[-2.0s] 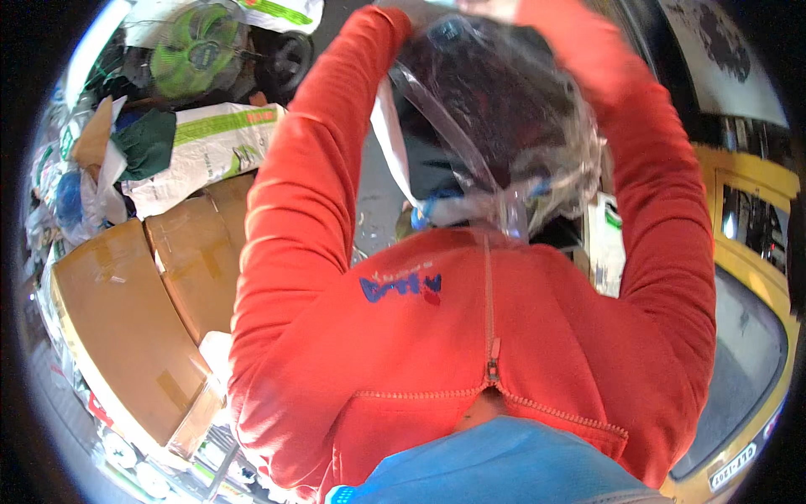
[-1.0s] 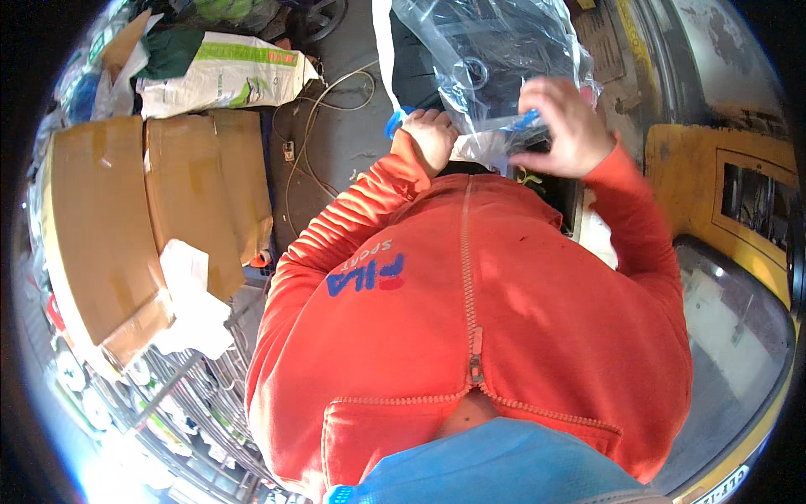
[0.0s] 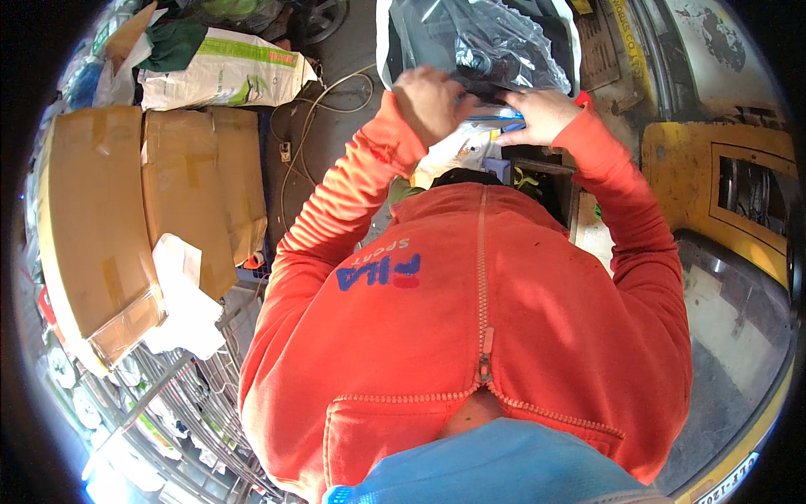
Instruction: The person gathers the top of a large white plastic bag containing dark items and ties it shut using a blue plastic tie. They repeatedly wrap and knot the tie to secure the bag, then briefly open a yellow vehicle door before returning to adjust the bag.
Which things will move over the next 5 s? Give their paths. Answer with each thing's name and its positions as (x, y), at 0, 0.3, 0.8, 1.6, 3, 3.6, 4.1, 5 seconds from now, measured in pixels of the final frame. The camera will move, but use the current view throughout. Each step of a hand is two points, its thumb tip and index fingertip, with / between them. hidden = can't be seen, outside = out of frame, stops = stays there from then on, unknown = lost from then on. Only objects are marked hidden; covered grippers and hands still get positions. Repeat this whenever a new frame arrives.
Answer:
large white woven sack: (472, 113) (472, 96) (457, 74) (429, 78) (450, 92) stops
clear plastic bag of dark parts: (491, 50) (492, 40) (486, 56) (476, 88) (489, 62) (487, 48) (485, 63) (477, 59)
blue plastic tie: (494, 121) (494, 121) (494, 121) (494, 121) (494, 121) (494, 121) (494, 121) (397, 96)
left hand: (470, 108)/(454, 99) (436, 10)/(431, 6) outside outside outside (494, 51)/(482, 14) (410, 60)/(380, 51) (389, 52)/(404, 75)
right hand: (501, 143)/(508, 100) (501, 140)/(504, 96) (483, 144)/(496, 106) (445, 160)/(456, 121) (570, 45)/(592, 31) (526, 36)/(540, 24) (525, 38)/(539, 29) (521, 30)/(538, 22)

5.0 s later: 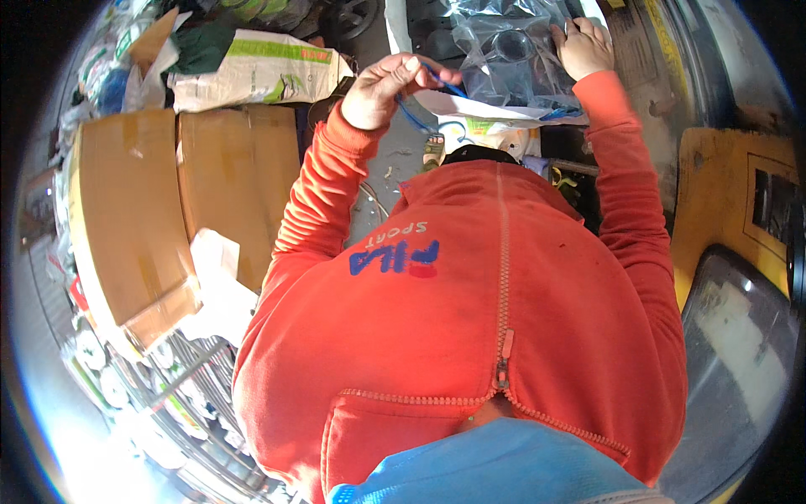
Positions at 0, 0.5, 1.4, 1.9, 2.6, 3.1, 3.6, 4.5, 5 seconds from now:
large white woven sack: (479, 101) (445, 53) (442, 33) (436, 20) (454, 50) (481, 5) (440, 26) (464, 12) outside
clear plastic bag of dark parts: (510, 57) (492, 46) (509, 29) stops
blue plastic tie: (422, 107) (412, 107) (416, 63) (418, 39) (379, 16) outside outside outside outside
left hand: (411, 61)/(429, 84) (427, 62)/(438, 94) (422, 57)/(413, 68) (383, 1)/(382, 4) outside outside outside outside outside
right hand: (552, 28)/(568, 18) outside (446, 85)/(432, 70) (443, 77)/(437, 67) (406, 27)/(405, 21) outside unknown

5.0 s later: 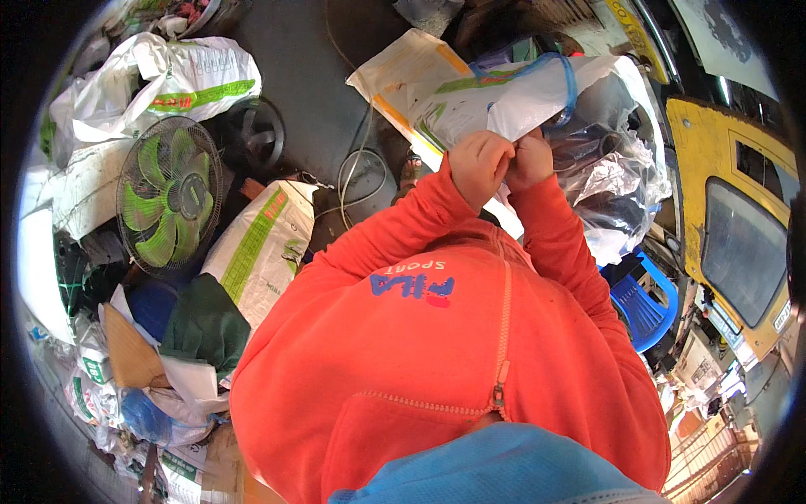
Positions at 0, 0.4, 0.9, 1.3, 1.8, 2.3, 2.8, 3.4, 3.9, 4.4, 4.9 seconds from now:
large white woven sack: (529, 113) (524, 116) (535, 118) (526, 122) (576, 157) (570, 192) (546, 199) (566, 209) (584, 215) (627, 250) (642, 256)
clear plastic bag of dark parts: (604, 170) (604, 170) (604, 170) (604, 170) (604, 170) (604, 170) (603, 187) (591, 171) (601, 154) stops
blue plastic tie: (563, 78) (556, 65) (480, 90) (463, 59) outside (466, 86) (478, 84) (511, 101) (534, 125) (588, 172) (609, 201)
left hand: (504, 156)/(508, 151) (488, 107)/(481, 116) (449, 72)/(463, 78) (416, 7)/outside outside (477, 61)/(483, 71) (448, 3)/(485, 31) outside/(492, 50) (500, 26)/(501, 85) (579, 93)/(569, 158) (601, 153)/(591, 211)
right hand: (509, 129)/(509, 102) (531, 110)/(507, 97) (503, 134)/(512, 134) (510, 140)/(517, 144) (541, 170)/(555, 151) (640, 214)/(630, 216) (624, 205)/(640, 180) (589, 236)/(595, 227) (549, 203)/(558, 171) (546, 196)/(545, 165) (544, 195)/(543, 166)

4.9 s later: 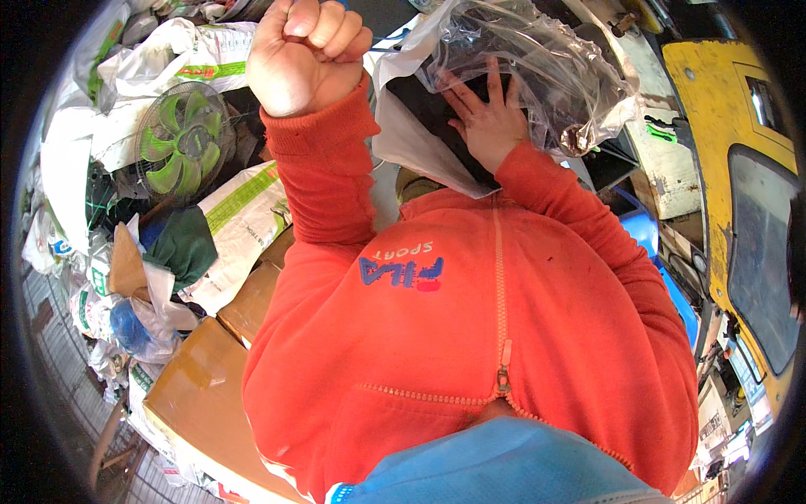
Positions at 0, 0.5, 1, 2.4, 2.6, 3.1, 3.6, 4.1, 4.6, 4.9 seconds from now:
large white woven sack: (466, 107) (483, 111) (485, 117) (552, 115) (552, 108) (522, 82) (520, 104) (515, 102) (485, 86) (483, 97)
clear plastic bag of dark parts: (535, 69) (538, 97) stops
blue plastic tie: (388, 48) (374, 35) (386, 29) hidden hidden (394, 15) (396, 24) (393, 25) (404, 22) (411, 20)
yellow machine door with window: (746, 202) (746, 202) (746, 202) hidden (771, 141) hidden hidden hidden hidden hidden
black molded plastic part: hidden hidden hidden hidden hidden hidden hidden hidden (737, 319) (649, 268)
left hand: outside/(281, 45) outside/(260, 2) outside outside/(480, 26) outside/(463, 23) outside/(423, 21) outside/(425, 24) (430, 3)/(424, 29) outside/(389, 15) outside/(397, 6)
right hand: (451, 121)/(442, 88) (494, 110)/(491, 95) (435, 154)/(437, 148) unknown

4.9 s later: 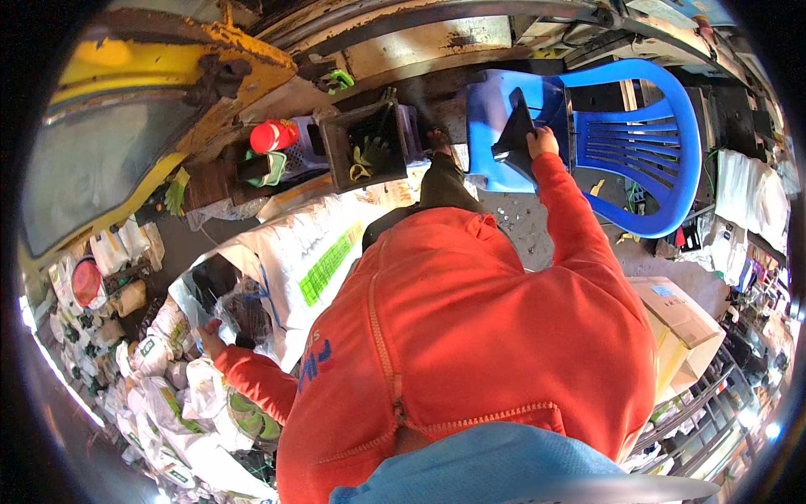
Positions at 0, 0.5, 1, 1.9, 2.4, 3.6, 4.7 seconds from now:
large white woven sack: (283, 271) (278, 274) (283, 268) (277, 265) (267, 321) (210, 369) (200, 396)
blue plastic tie: (213, 338) (212, 334) (215, 335) (218, 331) (213, 372) (190, 386) (189, 395)
yellow machine door with window: (132, 139) (132, 139) (72, 131) outside outside (110, 365) (110, 365)
left hand: (196, 327)/(212, 319) (210, 323)/(229, 312) (219, 315)/(226, 309) (227, 301)/(229, 305) (204, 368)/(215, 346) (185, 400)/(200, 399) (174, 392)/(192, 400)
right hand: (529, 131)/(535, 129) (150, 50)/outside (117, 77)/(140, 55) unknown

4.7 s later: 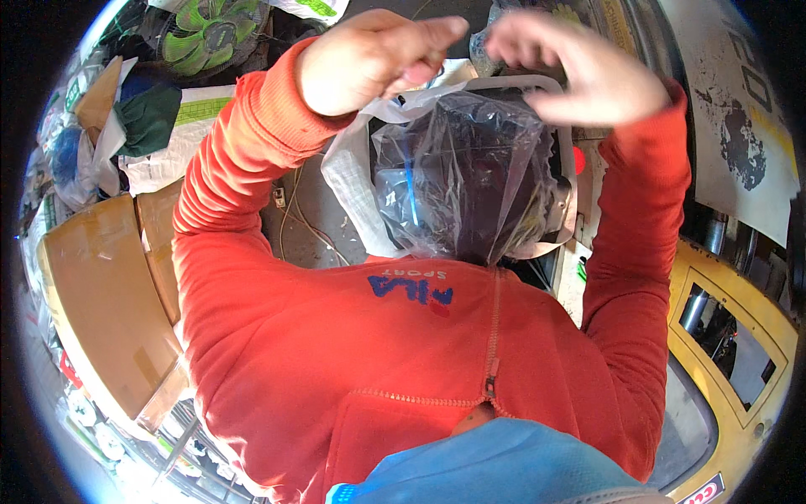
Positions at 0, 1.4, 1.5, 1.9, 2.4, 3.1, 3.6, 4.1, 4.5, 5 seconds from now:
large white woven sack: (435, 170) (443, 153) (444, 150) (451, 144) (446, 142) (442, 147) (445, 142) stops
blue plastic tie: (422, 86) (490, 43) (487, 46) (433, 63) stops
left hand: (444, 27)/(396, 79) (526, 19)/(511, 9) (524, 40)/(508, 17) (504, 66)/(503, 52) (507, 43)/(506, 41) (500, 39)/(496, 38) (505, 41)/(499, 39) (508, 40)/(500, 35) stops
right hand: (523, 82)/(498, 44) (523, 98)/(510, 90) (522, 103)/(508, 89) (526, 68)/(523, 65) (514, 68)/(509, 60) (525, 67)/(510, 68) (518, 70)/(509, 65) (532, 82)/(516, 75) (549, 95)/(515, 76) (534, 68)/(518, 63)

